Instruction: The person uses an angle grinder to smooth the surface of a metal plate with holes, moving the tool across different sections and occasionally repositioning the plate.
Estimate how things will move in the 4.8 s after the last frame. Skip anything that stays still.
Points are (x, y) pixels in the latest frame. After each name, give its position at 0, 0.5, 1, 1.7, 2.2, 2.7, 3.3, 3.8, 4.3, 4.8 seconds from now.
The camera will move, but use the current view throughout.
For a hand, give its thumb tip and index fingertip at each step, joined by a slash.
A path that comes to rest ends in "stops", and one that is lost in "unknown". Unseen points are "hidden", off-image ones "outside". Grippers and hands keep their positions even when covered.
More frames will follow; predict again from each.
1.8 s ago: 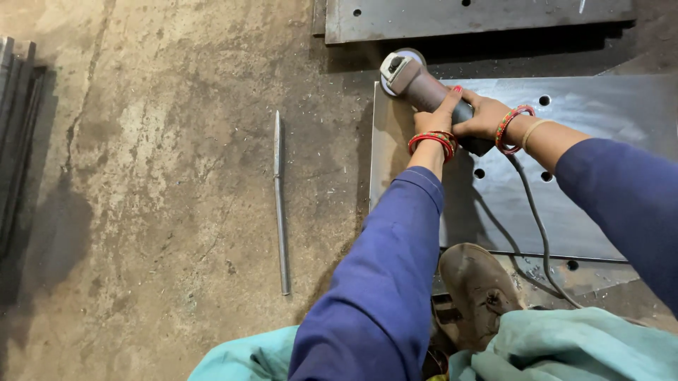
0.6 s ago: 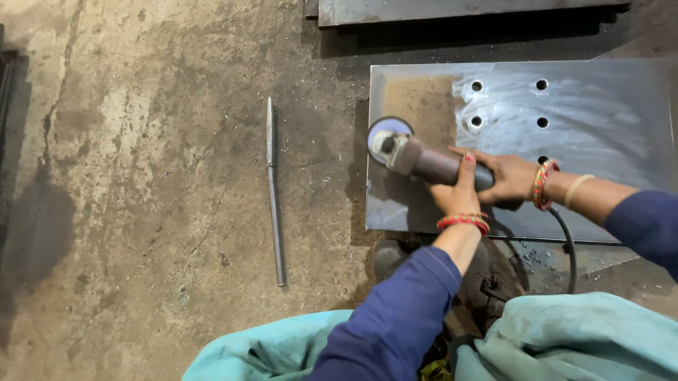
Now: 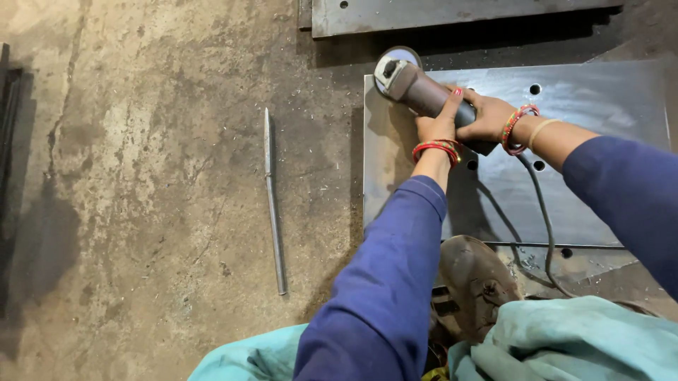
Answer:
maroon corded angle grinder: (431, 96) (443, 177) (445, 170) (441, 111) (459, 185) (454, 93) (463, 182) (465, 109) (468, 183) (491, 124)
left hand: (458, 92)/(440, 98) (476, 168)/(457, 172) (478, 162)/(456, 163) (474, 106)/(462, 116) (493, 178)/(464, 179) (486, 90)/(470, 96) (497, 177)/(467, 177) (500, 109)/(481, 113) (504, 172)/(473, 173) (527, 125)/(504, 129)
right hand: (456, 135)/(447, 86) (478, 213)/(460, 157) (482, 205)/(462, 150) (473, 150)/(462, 103) (498, 224)/(470, 164) (483, 136)/(474, 86) (501, 219)/(471, 160) (492, 151)/(482, 102) (505, 218)/(483, 168) (516, 168)/(517, 123)

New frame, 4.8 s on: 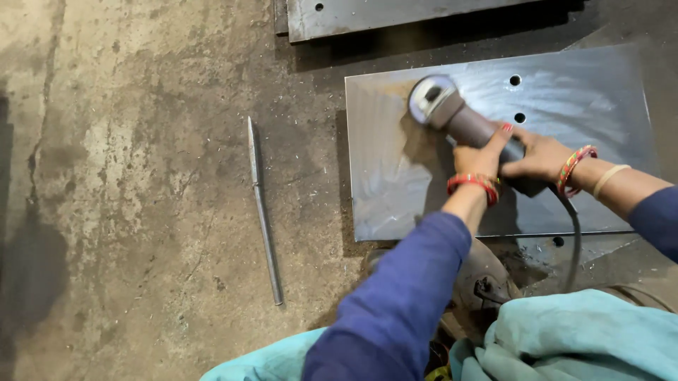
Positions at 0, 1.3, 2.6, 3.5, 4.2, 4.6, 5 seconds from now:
maroon corded angle grinder: (472, 128) (449, 104) (490, 189) (492, 178) (490, 191) (508, 156) (493, 168)
left hand: (508, 128)/(486, 132) (471, 110)/(453, 125) (525, 184)/(472, 196) (529, 175)/(484, 183) (526, 186)/(489, 187) (544, 159)/(506, 168) (526, 166)/(490, 173)
right hand: (500, 170)/(498, 125) (447, 145)/(466, 131) (518, 231)/(512, 196) (523, 220)/(518, 187) (521, 228)/(515, 197) (532, 203)/(536, 173) (521, 209)/(520, 179)

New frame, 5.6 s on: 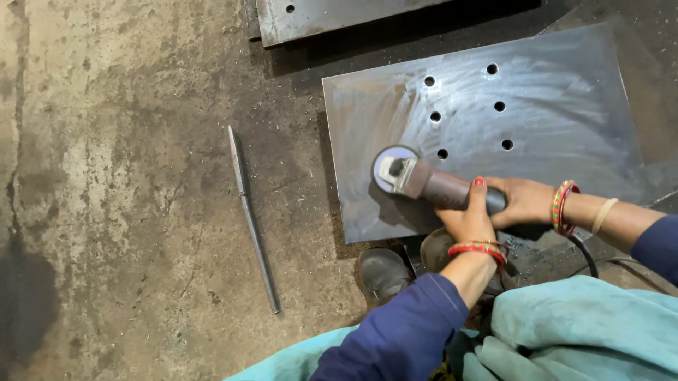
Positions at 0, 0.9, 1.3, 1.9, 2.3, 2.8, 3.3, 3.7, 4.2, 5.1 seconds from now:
maroon corded angle grinder: (448, 190) (452, 143) (454, 126) (463, 107) (449, 185) (474, 149) (490, 141) (459, 193) (461, 128) (449, 152)
left hand: (478, 181)/(450, 186) (484, 140)/(458, 142) (485, 125)/(456, 134) (494, 107)/(472, 117) (478, 179)/(449, 180) (509, 150)/(479, 146) (526, 145)/(484, 154) (495, 187)/(463, 185) (496, 129)/(472, 128) (485, 149)/(459, 150)
right hand: (486, 223)/(473, 190) (485, 180)/(482, 149) (483, 167)/(481, 137) (484, 152)/(488, 126) (484, 218)/(475, 180) (505, 194)/(504, 162) (516, 187)/(520, 160) (493, 230)/(486, 194) (489, 170)/(488, 141) (482, 191)/(478, 165)

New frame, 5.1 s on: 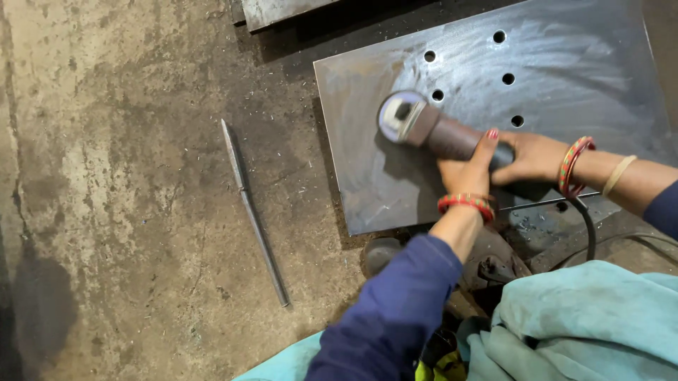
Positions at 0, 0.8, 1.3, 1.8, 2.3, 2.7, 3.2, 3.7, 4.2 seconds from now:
maroon corded angle grinder: (454, 140) (451, 179) (475, 83) (438, 171) (438, 111) (450, 89) (425, 171) (452, 67) (412, 173)
left hand: (492, 135)/(464, 137) (485, 169)/(458, 171) (511, 86)/(487, 105) (471, 163)/(447, 162) (475, 109)/(457, 115) (484, 88)/(467, 99) (455, 158)/(440, 161) (481, 67)/(473, 86) (442, 166)/(436, 166)
right hand: (492, 180)/(487, 151) (490, 213)/(478, 180) (500, 130)/(502, 110) (476, 207)/(466, 175) (473, 150)/(469, 122) (479, 129)/(476, 109) (464, 203)/(454, 166) (472, 115)/(487, 91) (456, 208)/(450, 167)

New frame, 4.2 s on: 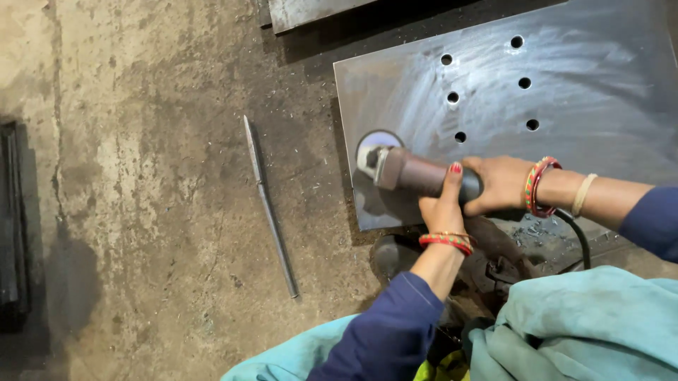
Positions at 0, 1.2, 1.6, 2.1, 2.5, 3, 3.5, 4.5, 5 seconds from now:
maroon corded angle grinder: (426, 176) (424, 182) (470, 114) (453, 150) (428, 165) (457, 89) (437, 182) (447, 196) (507, 126)
left hand: (456, 169)/(450, 170) (452, 176)/(452, 175) (501, 109)/(494, 111) (484, 149)/(477, 146) (455, 160)/(452, 159) (487, 88)/(484, 105) (467, 177)/(461, 175) (477, 187)/(463, 186) (543, 129)/(528, 131)
right hand: (468, 212)/(464, 171) (472, 219)/(466, 172) (504, 159)/(512, 121) (493, 196)/(495, 147) (469, 202)/(467, 160) (482, 136)/(493, 104) (481, 220)/(476, 172) (491, 234)/(487, 187) (531, 177)/(542, 144)

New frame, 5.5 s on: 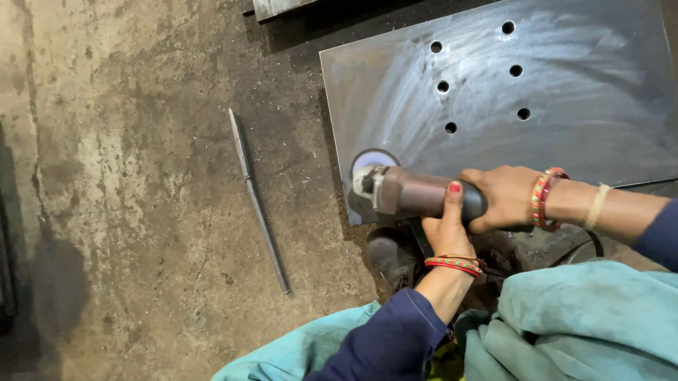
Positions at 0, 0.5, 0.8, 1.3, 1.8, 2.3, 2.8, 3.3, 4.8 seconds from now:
maroon corded angle grinder: (425, 195) (424, 87) (458, 54) (399, 139) (397, 131) (440, 76) (406, 161) (450, 82) (382, 163)
left hand: (454, 185)/(448, 182) (454, 83)/(447, 91) (487, 52)/(477, 71) (423, 131)/(423, 140) (423, 123)/(427, 135) (467, 72)/(464, 96) (433, 154)/(437, 156) (478, 82)/(472, 95) (403, 156)/(411, 158)
right hand: (474, 228)/(465, 183) (455, 129)/(464, 100) (477, 101)/(496, 76) (440, 175)/(446, 140) (436, 171)/(443, 139) (463, 125)/(481, 96) (444, 197)/(449, 157) (473, 134)/(495, 103) (421, 199)/(431, 162)

